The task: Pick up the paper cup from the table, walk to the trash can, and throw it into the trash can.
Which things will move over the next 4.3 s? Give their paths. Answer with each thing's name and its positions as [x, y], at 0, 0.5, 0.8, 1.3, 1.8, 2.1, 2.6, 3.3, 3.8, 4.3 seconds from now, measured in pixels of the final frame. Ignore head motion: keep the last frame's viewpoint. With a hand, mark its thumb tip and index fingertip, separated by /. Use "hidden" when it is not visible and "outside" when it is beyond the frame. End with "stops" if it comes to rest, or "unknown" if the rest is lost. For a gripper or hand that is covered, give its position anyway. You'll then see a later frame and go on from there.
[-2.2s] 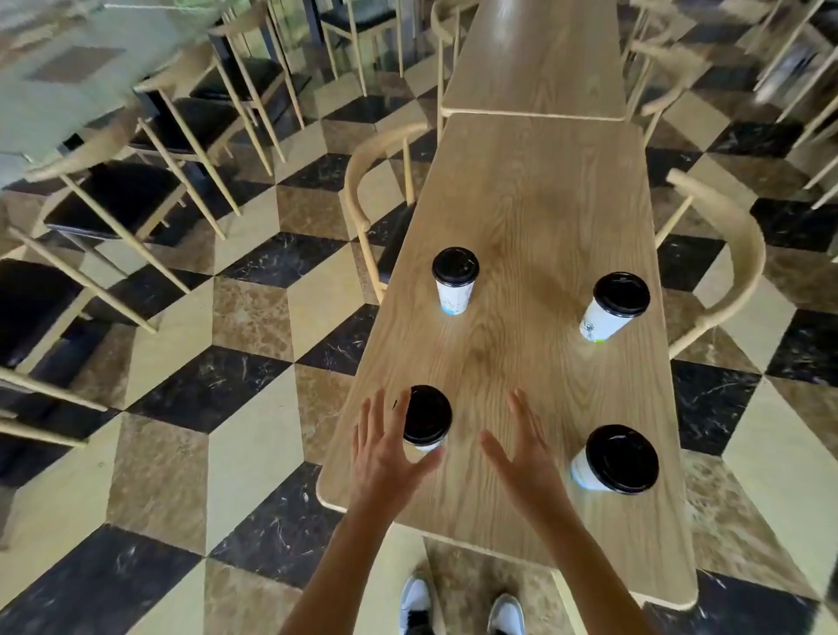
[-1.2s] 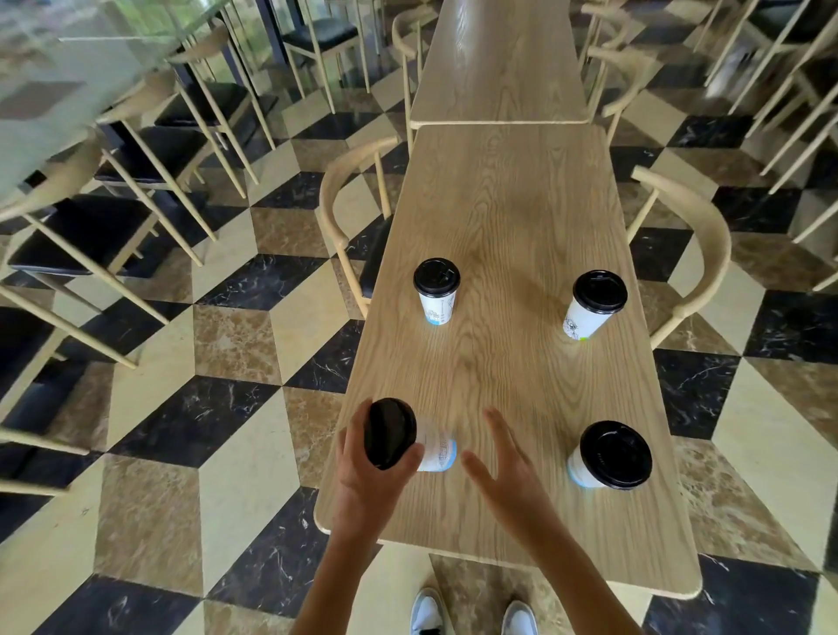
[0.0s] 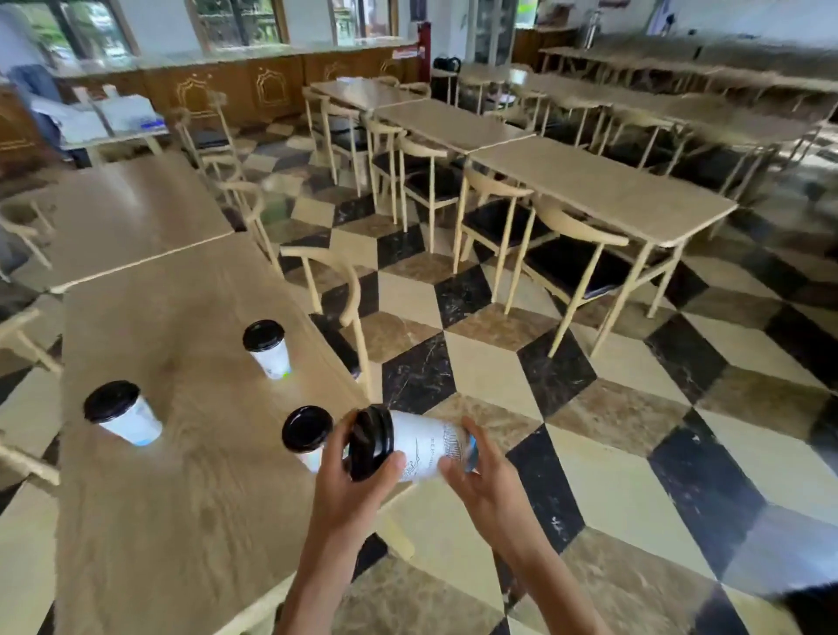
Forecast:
white paper cup with black lid: [411, 445] [799, 451] outside outside outside outside outside outside outside outside
left hand: [401, 461]/[374, 411] [832, 465]/[768, 399] outside outside outside outside outside outside outside outside
right hand: [444, 454]/[459, 413] [836, 481]/outside outside outside outside outside outside outside outside outside

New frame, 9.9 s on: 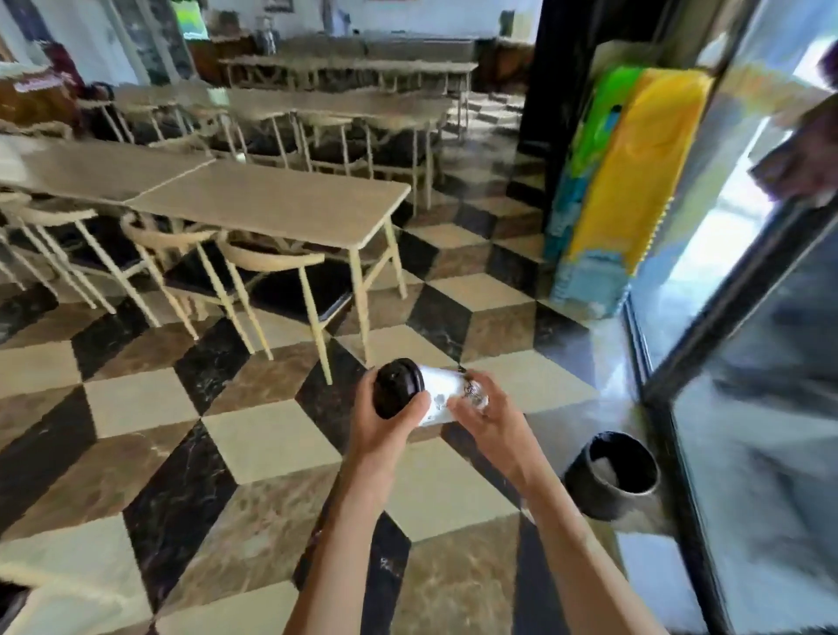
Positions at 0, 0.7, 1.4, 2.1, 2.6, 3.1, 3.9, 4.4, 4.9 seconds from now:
white paper cup with black lid: [427, 393] [663, 326] [650, 391] [615, 457] [612, 444] [612, 444] hidden hidden hidden
left hand: [431, 399]/[401, 362] [674, 315]/[655, 293] [653, 378]/[638, 365] [615, 449]/[603, 436] [622, 419]/[613, 408] [687, 276]/[672, 259] [708, 139]/[684, 112] [581, 144]/[545, 121] [269, 249]/[178, 228]
right hand: [451, 396]/[456, 377] [680, 331]/[694, 330] [661, 396]/[672, 396] [624, 464]/[632, 465] [639, 435]/[647, 432] [710, 290]/[727, 282] [777, 135]/[795, 117] [625, 127]/[621, 106] [317, 217]/[299, 170]

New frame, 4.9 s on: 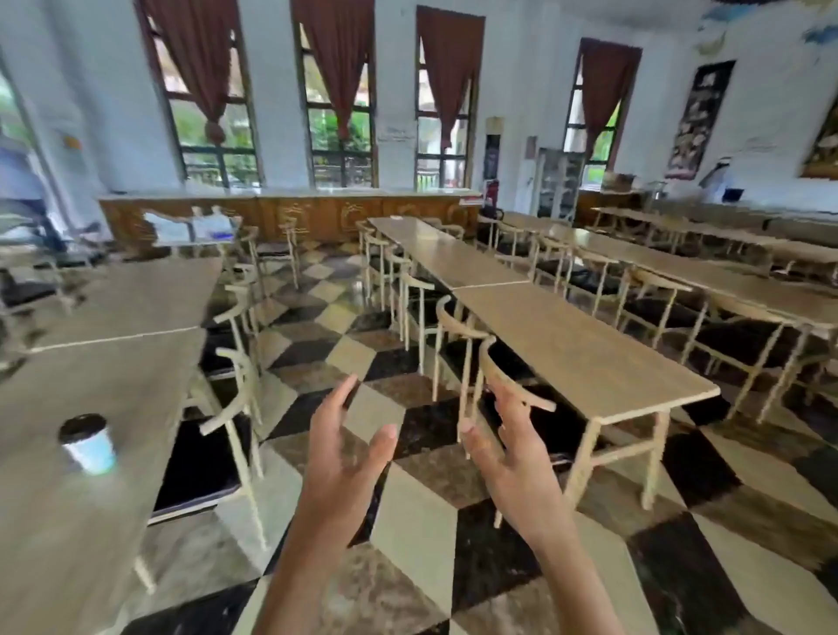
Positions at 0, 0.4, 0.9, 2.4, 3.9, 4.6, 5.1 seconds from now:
white paper cup with black lid: hidden outside outside outside [301, 537] outside outside
left hand: [391, 427]/[356, 371] outside outside outside [222, 524]/[265, 473] outside outside
right hand: [462, 420]/[484, 369] [91, 427]/[136, 375] outside outside [271, 574]/[329, 566] outside unknown

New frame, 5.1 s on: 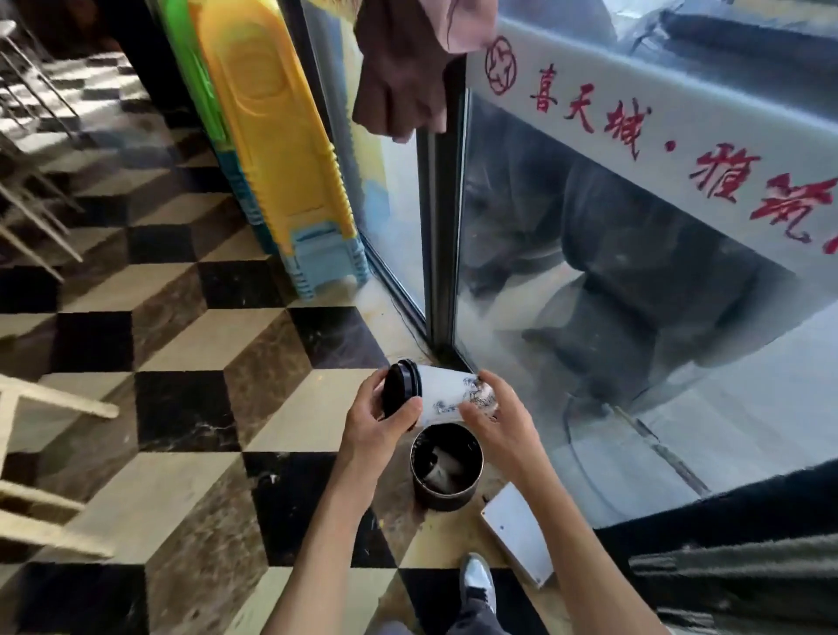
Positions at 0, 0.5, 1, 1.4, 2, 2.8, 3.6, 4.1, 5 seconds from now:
white paper cup with black lid: [437, 394] [444, 434] [446, 462] [450, 470] [450, 470] hidden hidden hidden hidden
left hand: [423, 404]/[404, 371] [434, 418]/[423, 406] [435, 450]/[427, 438] [424, 407]/[413, 396] [315, 176]/[288, 142] unknown
right hand: [461, 402]/[475, 370] [456, 425]/[465, 411] [455, 449]/[461, 439] [453, 401]/[458, 392] [386, 168]/[404, 144] outside unknown

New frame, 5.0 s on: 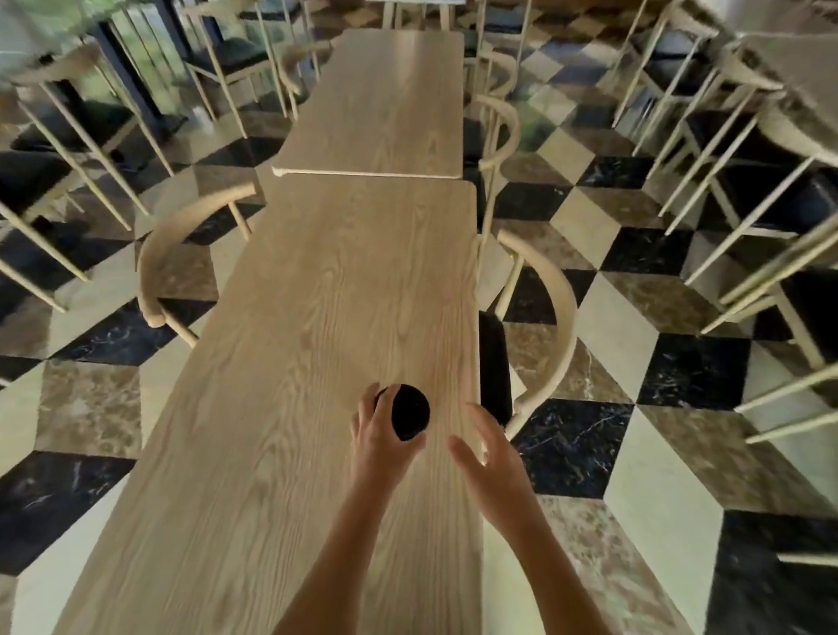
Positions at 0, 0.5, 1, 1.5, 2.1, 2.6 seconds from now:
white paper cup with black lid and green mark: [406, 412] [412, 426] outside hidden hidden hidden
left hand: [428, 434]/[398, 387] [417, 435]/[393, 393] outside/[798, 590] unknown
right hand: [449, 436]/[468, 397] [473, 461]/[496, 420] outside unknown

